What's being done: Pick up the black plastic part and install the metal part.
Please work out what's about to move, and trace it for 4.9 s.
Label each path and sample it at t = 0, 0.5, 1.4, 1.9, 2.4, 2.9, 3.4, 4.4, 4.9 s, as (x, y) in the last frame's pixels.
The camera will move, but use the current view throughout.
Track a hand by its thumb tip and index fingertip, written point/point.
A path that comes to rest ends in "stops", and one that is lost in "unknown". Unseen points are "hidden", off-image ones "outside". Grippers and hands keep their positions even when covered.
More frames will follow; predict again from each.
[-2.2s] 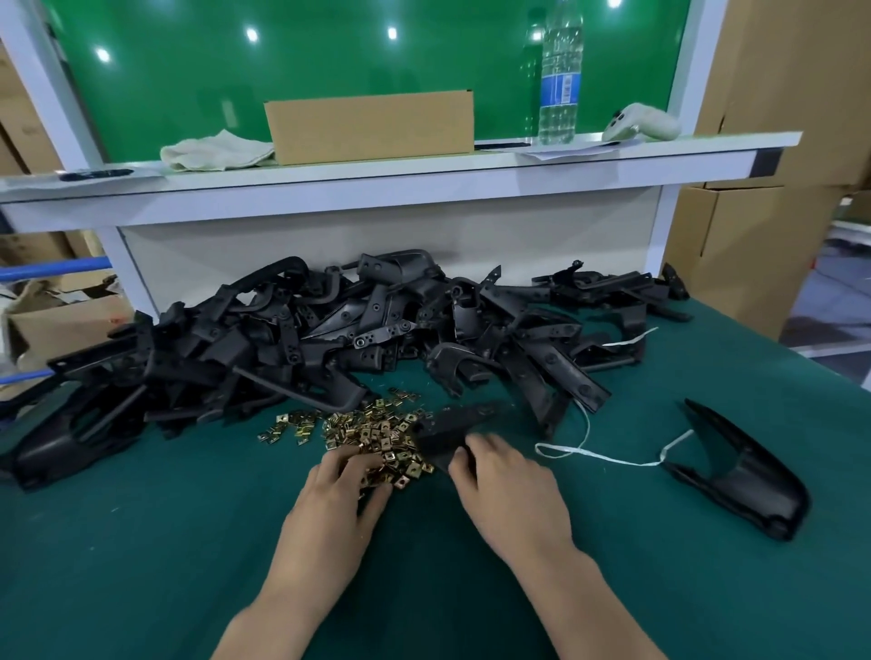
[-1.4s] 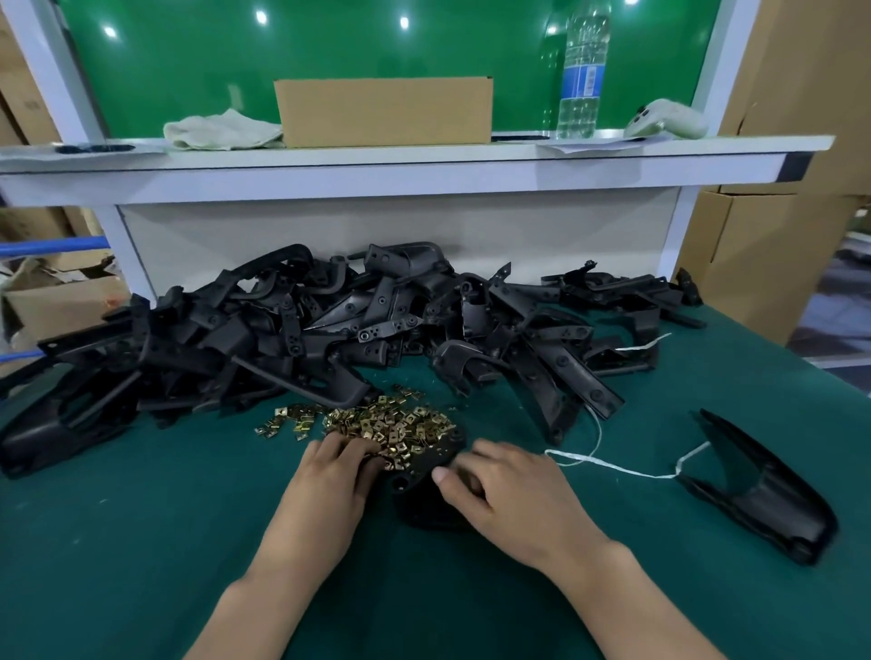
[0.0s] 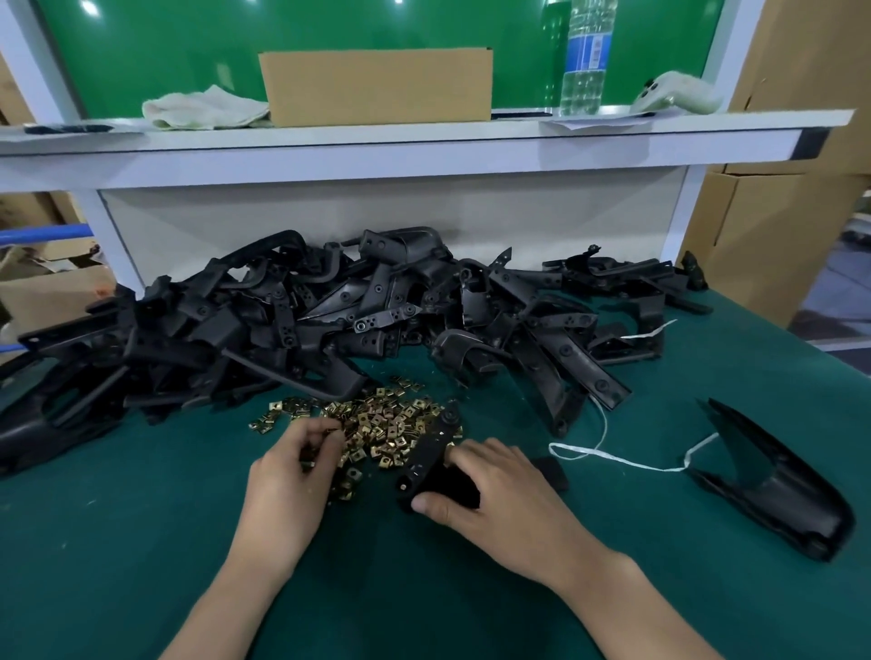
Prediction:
black plastic bracket: (444, 476) (443, 477) (465, 507) (465, 536) (465, 533) (472, 533) (475, 536) (478, 525) (472, 524)
brass metal clip: hidden (328, 431) (372, 431) (422, 457) (424, 457) (427, 459) (429, 457) (438, 463) (409, 455)
left hand: (337, 433)/(343, 429) (322, 427)/(332, 426) (365, 440)/(376, 423) (407, 464)/(420, 453) (411, 462)/(422, 458) (413, 464)/(425, 463) (423, 470)/(425, 455) (423, 475)/(434, 469) (397, 457)/(416, 442)
right hand: (412, 500)/(436, 474) (418, 495)/(435, 481) (470, 432)/(473, 496) (432, 464)/(428, 454) (433, 460)/(430, 460) (434, 456)/(429, 457) (435, 459)/(423, 441) (451, 449)/(447, 443) (446, 449)/(435, 449)

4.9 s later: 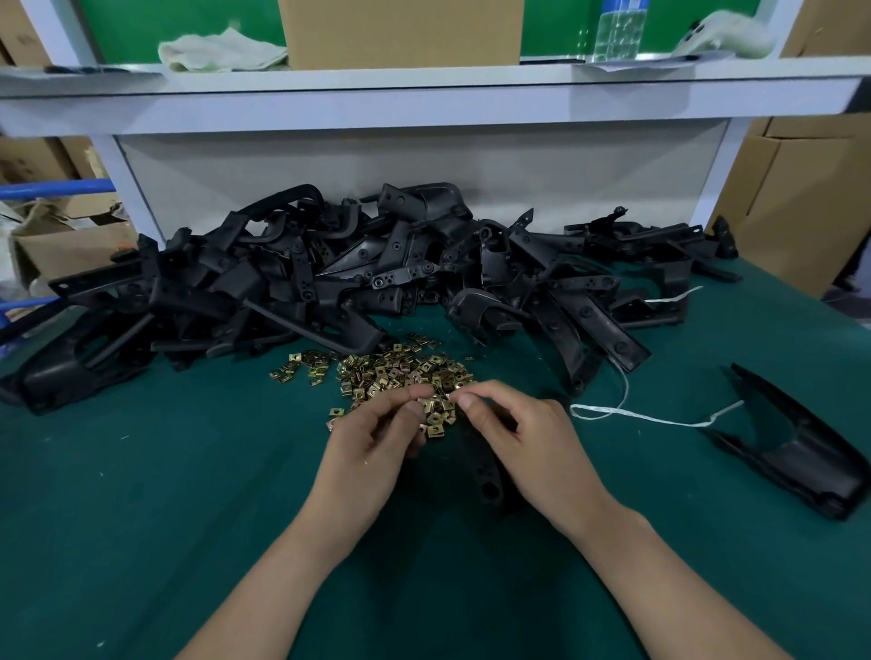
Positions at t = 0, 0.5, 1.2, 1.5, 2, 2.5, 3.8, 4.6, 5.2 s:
black plastic bracket: (487, 469) (474, 477) (472, 485) (484, 490) (482, 486) (486, 489) (491, 468) stops
brass metal clip: (427, 403) (441, 409) (440, 412) (441, 408) (445, 408) (405, 392) (421, 398) (428, 404) (461, 436)
left hand: (415, 404)/(434, 391) (436, 420)/(446, 396) (430, 412)/(439, 410) (437, 419)/(446, 399) (431, 412)/(442, 403) (396, 386)/(415, 411) (412, 395)/(423, 421) (417, 400)/(433, 420) (450, 429)/(461, 453)
right hand: (464, 397)/(452, 399) (448, 415)/(443, 403) (444, 416)/(437, 409) (450, 413)/(443, 407) (456, 406)/(441, 406) (482, 420)/(436, 403) (503, 408)/(462, 394) (497, 388)/(464, 393) (493, 395)/(461, 398)

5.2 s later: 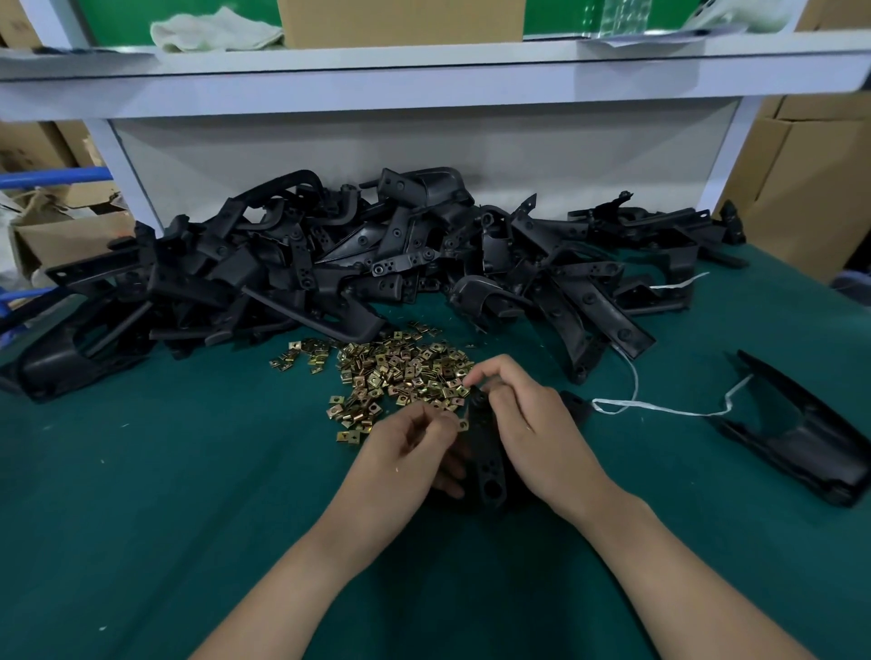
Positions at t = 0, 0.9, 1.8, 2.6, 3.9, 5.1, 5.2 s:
left hand: (450, 417)/(461, 440) (458, 410)/(465, 442) (461, 413)/(468, 446) (461, 418)/(467, 451) (452, 416)/(471, 445) (460, 421)/(494, 435) (461, 424)/(497, 435)

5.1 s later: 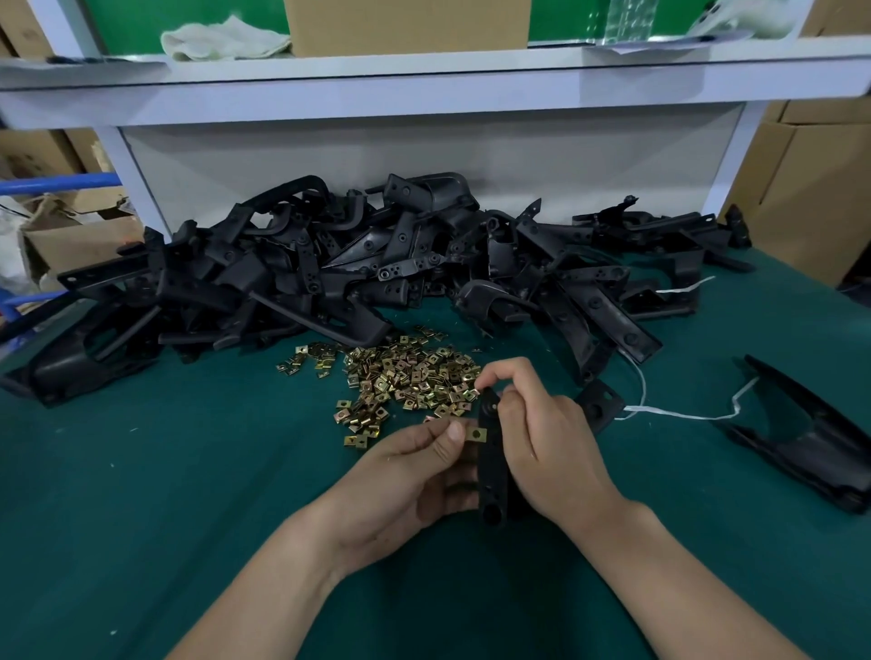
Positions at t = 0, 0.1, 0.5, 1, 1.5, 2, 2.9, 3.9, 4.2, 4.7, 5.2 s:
black plastic bracket: (493, 463) (493, 464) (493, 466) (490, 471) (498, 471) (510, 477) (501, 481) (501, 459) (480, 429) (471, 428) (488, 449)
brass metal clip: (476, 434) (476, 435) (476, 439) (477, 443) (482, 440) (495, 449) (491, 451) (510, 427) (482, 406) (467, 412) (486, 413)
left hand: (468, 426)/(502, 440) (469, 429)/(505, 440) (470, 430)/(503, 440) (468, 432)/(503, 445) (473, 430)/(498, 443) (482, 442)/(495, 456) (481, 445)/(496, 464) (540, 475)/(515, 405) (494, 443)/(486, 387) (480, 424)/(465, 418) (406, 397)/(371, 361)
right hand: (507, 387)/(481, 379) (509, 385)/(481, 378) (501, 390)/(474, 384) (500, 392)/(470, 389) (512, 377)/(480, 367) (514, 354)/(484, 348) (518, 364)/(488, 360) (560, 360)/(532, 350) (534, 360)/(504, 340) (502, 378)/(471, 355) (506, 375)/(480, 370)

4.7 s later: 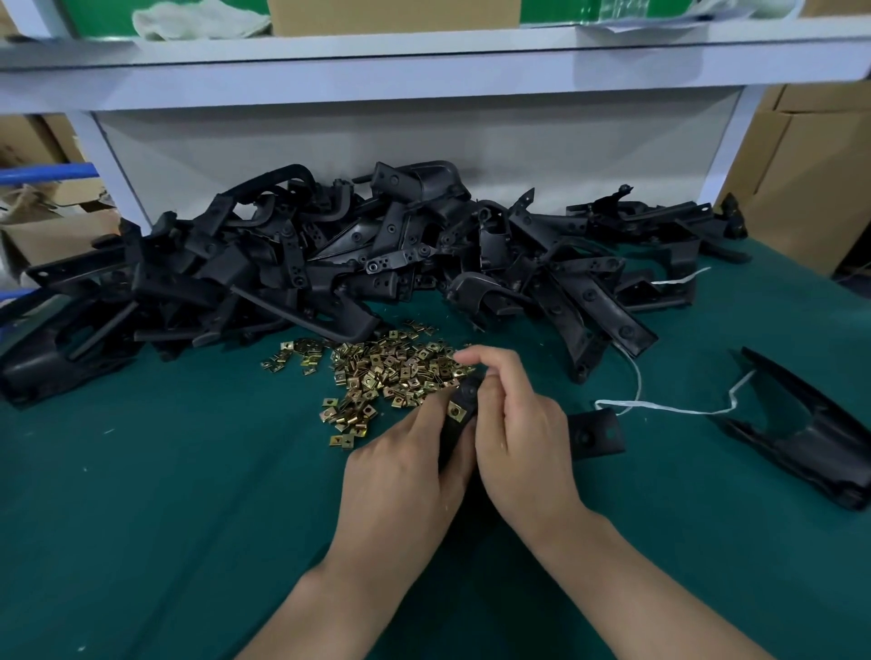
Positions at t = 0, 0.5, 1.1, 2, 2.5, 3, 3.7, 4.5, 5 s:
black plastic bracket: (460, 427) (478, 448) (477, 413) (483, 418) (482, 417) (486, 427) (470, 452) stops
brass metal clip: (456, 411) (477, 411) (473, 383) (472, 386) (472, 385) (472, 391) (448, 421) stops
brass metal clip: hidden hidden hidden hidden (427, 364) (403, 371) (420, 374) stops
left hand: (469, 423)/(454, 417) (392, 395)/(356, 358) (455, 386)/(429, 334) (409, 361)/(399, 373) (422, 375)/(429, 353) (386, 374)/(405, 361) (409, 379)/(418, 364) (413, 377)/(424, 388) (407, 375)/(422, 401)
right hand: (492, 376)/(460, 351) (497, 372)/(470, 366) (488, 345)/(463, 350) (490, 344)/(461, 355) (486, 344)/(458, 348) (481, 344)/(454, 346) (422, 369)/(414, 381) (426, 365)/(422, 385) (426, 368)/(423, 378)

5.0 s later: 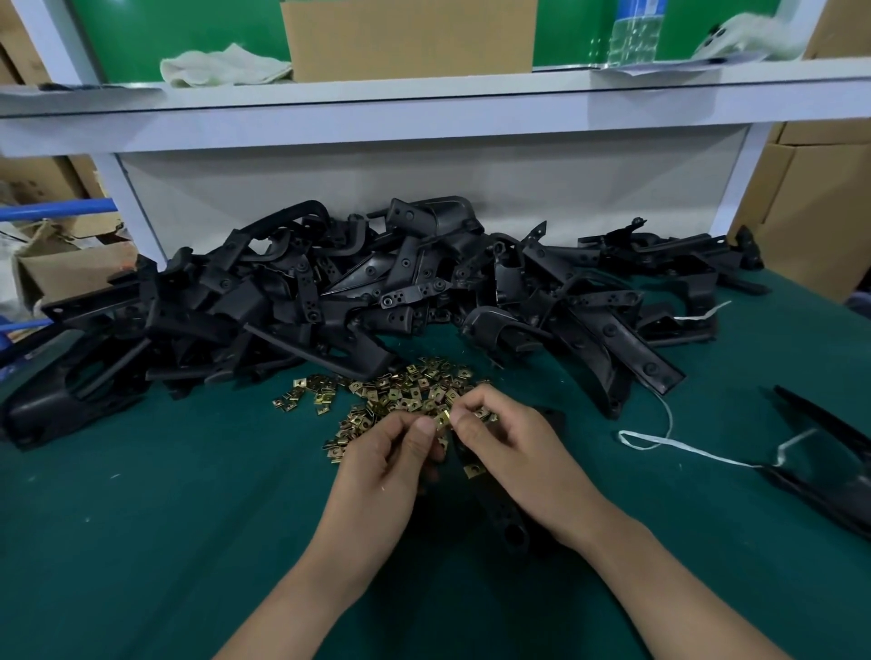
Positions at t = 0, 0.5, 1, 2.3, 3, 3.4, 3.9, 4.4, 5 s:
black plastic bracket: (495, 501) (502, 479) (506, 463) (507, 461) (505, 463) (505, 462) (506, 464) (502, 449) (503, 448)
brass metal clip: (474, 469) (490, 443) (501, 429) (507, 422) (507, 423) (507, 421) (507, 421) (516, 413) (518, 412)
brass metal clip: (444, 418) (443, 423) (453, 431) (486, 454) (486, 456) (485, 455) (488, 458) (483, 438) (484, 441)
left hand: (429, 420)/(445, 448) (433, 423)/(448, 432) (443, 437)/(452, 424) (474, 459)/(488, 443) (474, 457)/(492, 446) (475, 457)/(489, 447) (477, 458)/(493, 446) (507, 471)/(493, 413) (506, 474)/(495, 427)
right hand: (450, 413)/(445, 422) (492, 383)/(467, 405) (515, 374)/(487, 399) (535, 370)/(504, 390) (535, 371)/(505, 392) (532, 371)/(502, 392) (535, 372)/(506, 391) (552, 370)/(529, 382) (552, 368)/(531, 385)

